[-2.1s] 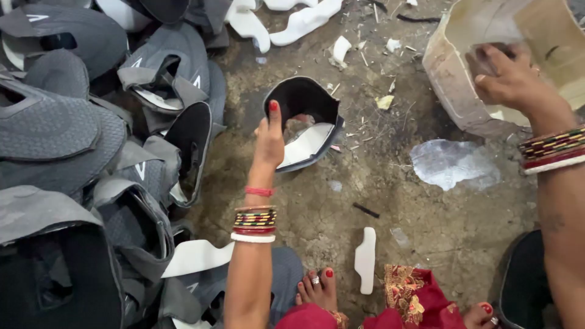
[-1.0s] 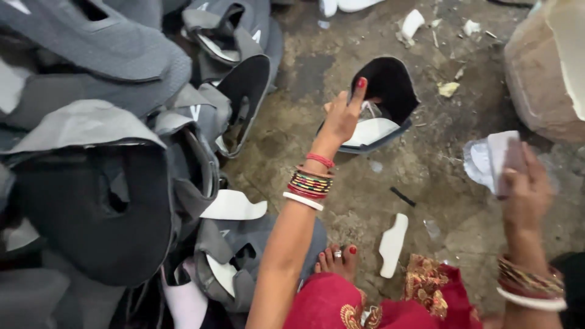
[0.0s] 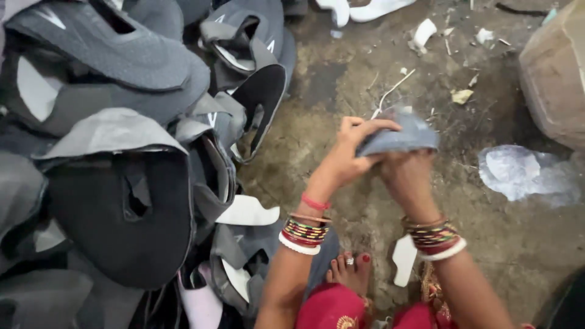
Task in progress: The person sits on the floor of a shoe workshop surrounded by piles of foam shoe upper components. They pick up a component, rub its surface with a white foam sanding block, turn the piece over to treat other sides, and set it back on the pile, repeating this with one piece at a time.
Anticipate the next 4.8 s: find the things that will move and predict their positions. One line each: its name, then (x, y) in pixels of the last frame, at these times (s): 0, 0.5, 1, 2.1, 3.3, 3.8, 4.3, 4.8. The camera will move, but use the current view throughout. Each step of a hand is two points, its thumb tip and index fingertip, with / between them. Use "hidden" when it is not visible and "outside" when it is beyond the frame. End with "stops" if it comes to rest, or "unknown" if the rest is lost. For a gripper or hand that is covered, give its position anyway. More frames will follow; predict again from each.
brown and white foam sponge block: hidden hidden (373, 129) (413, 128) (408, 111) (420, 159) (464, 30) (391, 106)
gray shoe upper with black lining: (399, 135) (368, 126) (357, 117) (426, 116) (424, 83) (414, 107) (381, 134) (344, 146)
left hand: (380, 145)/(389, 117) (335, 126)/(337, 123) (331, 122)/(330, 122) (403, 133)/(410, 105) (420, 74)/(412, 68) (393, 98)/(396, 80) (342, 151)/(337, 134) (367, 179)/(364, 147)
right hand: (378, 158)/(378, 134) (375, 152)/(369, 130) (358, 157)/(354, 132) (383, 156)/(383, 135) (393, 140)/(385, 118) (432, 174)/(424, 142) (496, 52)/(453, 32) (416, 107)/(389, 98)

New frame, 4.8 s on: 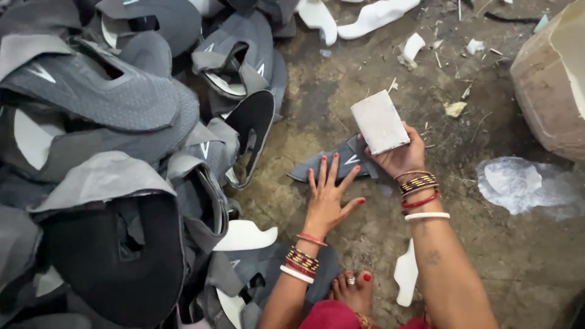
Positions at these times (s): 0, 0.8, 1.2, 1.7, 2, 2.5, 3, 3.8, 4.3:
brown and white foam sponge block: (380, 122) (360, 139) (412, 135) (523, 171) (485, 154) (366, 117) (361, 161) (449, 185) (521, 208)
gray shoe upper with black lining: (336, 164) (340, 159) (345, 153) (356, 157) (358, 151) (344, 155) (354, 147) hidden hidden
left hand: (362, 196)/(357, 164) (346, 178)/(354, 162) (348, 171)/(350, 159) (363, 160)/(363, 155) (337, 149)/(335, 148) (330, 161)/(337, 153) (331, 165)/(336, 154) (462, 148)/(457, 132) (259, 96)/(234, 82)
right hand: (404, 123)/(377, 115) (359, 160)/(351, 137) (398, 160)/(395, 135) (519, 184)/(560, 149) (478, 170)/(508, 136) (360, 141)/(351, 116) (368, 182)/(352, 160) (458, 189)/(464, 162) (494, 215)/(514, 203)

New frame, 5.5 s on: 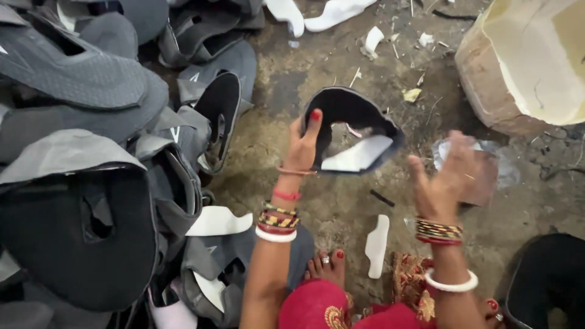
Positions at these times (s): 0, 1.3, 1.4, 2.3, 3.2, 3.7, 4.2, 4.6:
brown and white foam sponge block: (475, 178) (368, 146) (363, 159) hidden (350, 151) (361, 138) (371, 126) (367, 127)
gray shoe upper with black lining: (349, 131) (368, 123) (364, 139) (318, 151) (355, 144) (385, 128) (390, 104) (388, 100)
left hand: (318, 114)/(328, 113) (361, 132)/(364, 109) (351, 135)/(353, 115) (301, 159)/(297, 155) (325, 161)/(321, 143) (361, 142)/(370, 115) (364, 111)/(369, 90) (358, 113)/(367, 90)
right hand: (410, 160)/(444, 138) (357, 169)/(354, 156) (355, 174)/(351, 156) (316, 166)/(309, 151) (345, 175)/(337, 150) (339, 180)/(336, 163) (350, 148)/(344, 132) (352, 148)/(346, 129)

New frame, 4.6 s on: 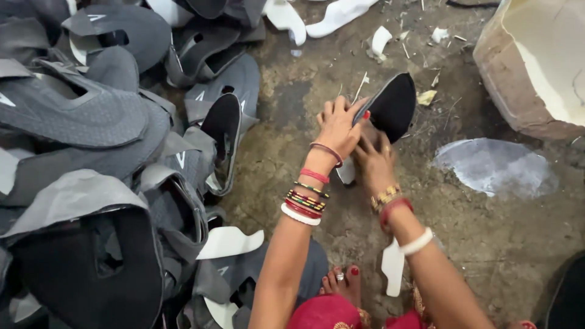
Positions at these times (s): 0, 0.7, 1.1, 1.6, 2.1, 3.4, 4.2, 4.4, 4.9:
brown and white foam sponge block: (367, 139) (360, 170) (363, 171) (412, 70) (346, 146) (418, 124) (324, 114) (327, 111) (328, 158)
gray shoe upper with black lining: (384, 114) (380, 120) (371, 153) (328, 154) (317, 183) (332, 164) (316, 162) (313, 159) (323, 146)
left hand: (358, 123)/(367, 98) (371, 123)/(374, 95) (358, 166)/(359, 131) (301, 175)/(292, 156) (322, 200)/(326, 170) (324, 172)/(320, 162) (305, 161)/(307, 151) (311, 174)/(308, 159) (310, 175)/(310, 157)
right hand: (356, 158)/(348, 139) (352, 189)/(346, 168) (357, 197)/(342, 177) (451, 73)/(409, 51) (364, 134)/(340, 133) (421, 134)/(435, 97) (328, 133)/(310, 116) (326, 142)/(314, 117) (341, 177)/(320, 158)

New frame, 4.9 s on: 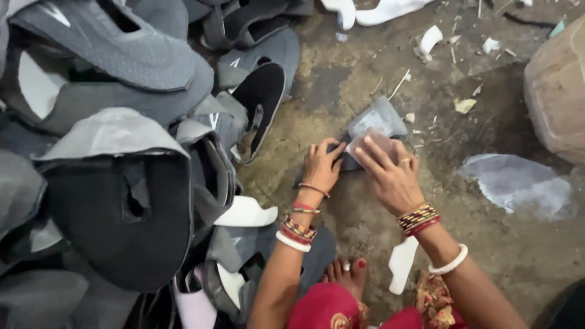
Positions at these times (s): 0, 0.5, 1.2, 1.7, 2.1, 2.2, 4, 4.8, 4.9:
brown and white foam sponge block: (370, 149) (453, 127) (566, 212) (581, 227) (581, 227) (581, 227) hidden (470, 185) (411, 162)
gray shoe upper with black lining: (261, 55) (261, 55) (261, 55) (285, 30) (396, 124) (417, 130) (399, 114) (395, 122) (396, 119)
left hand: (342, 163)/(346, 145) (340, 158)/(322, 149) (351, 92)/(335, 70) (299, 90)/(299, 71) (395, 154)/(375, 132) (399, 146)/(371, 121) (374, 95)/(383, 100) (378, 109)/(382, 114) (379, 112)/(384, 117)
right hand: (377, 171)/(361, 147) (456, 138)/(465, 109) (538, 218)/(567, 203) (512, 190)/(542, 173) (411, 196)/(423, 171) (406, 206)/(417, 180) unknown

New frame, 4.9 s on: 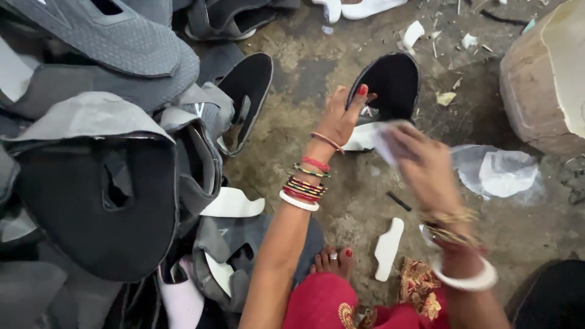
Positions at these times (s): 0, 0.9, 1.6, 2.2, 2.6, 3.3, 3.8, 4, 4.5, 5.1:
brown and white foam sponge block: (395, 143) hidden (348, 139) (374, 128) (382, 128) (395, 127) (383, 118) (393, 107) (395, 111) (371, 142)
gray shoe upper with black lining: (380, 99) (370, 127) (344, 123) (371, 118) (411, 104) (427, 87) (423, 71) (428, 73) (423, 76) (388, 112)
left hand: (364, 93)/(369, 99) (340, 141)/(342, 125) (318, 134)/(311, 128) (344, 132)/(329, 114) (397, 114)/(414, 83) (416, 89)/(425, 67) (413, 68)/(414, 48) (419, 68)/(422, 51) (416, 76)/(417, 54) (377, 114)/(375, 89)
right hand: (406, 166)/(394, 133) (372, 151)/(367, 131) (348, 167)/(334, 137) (366, 157)/(359, 128) (357, 153)/(358, 137) (390, 131)/(380, 123) (375, 141)/(367, 115) (374, 125)/(368, 103) (377, 137)/(372, 110) (361, 163)/(352, 140)

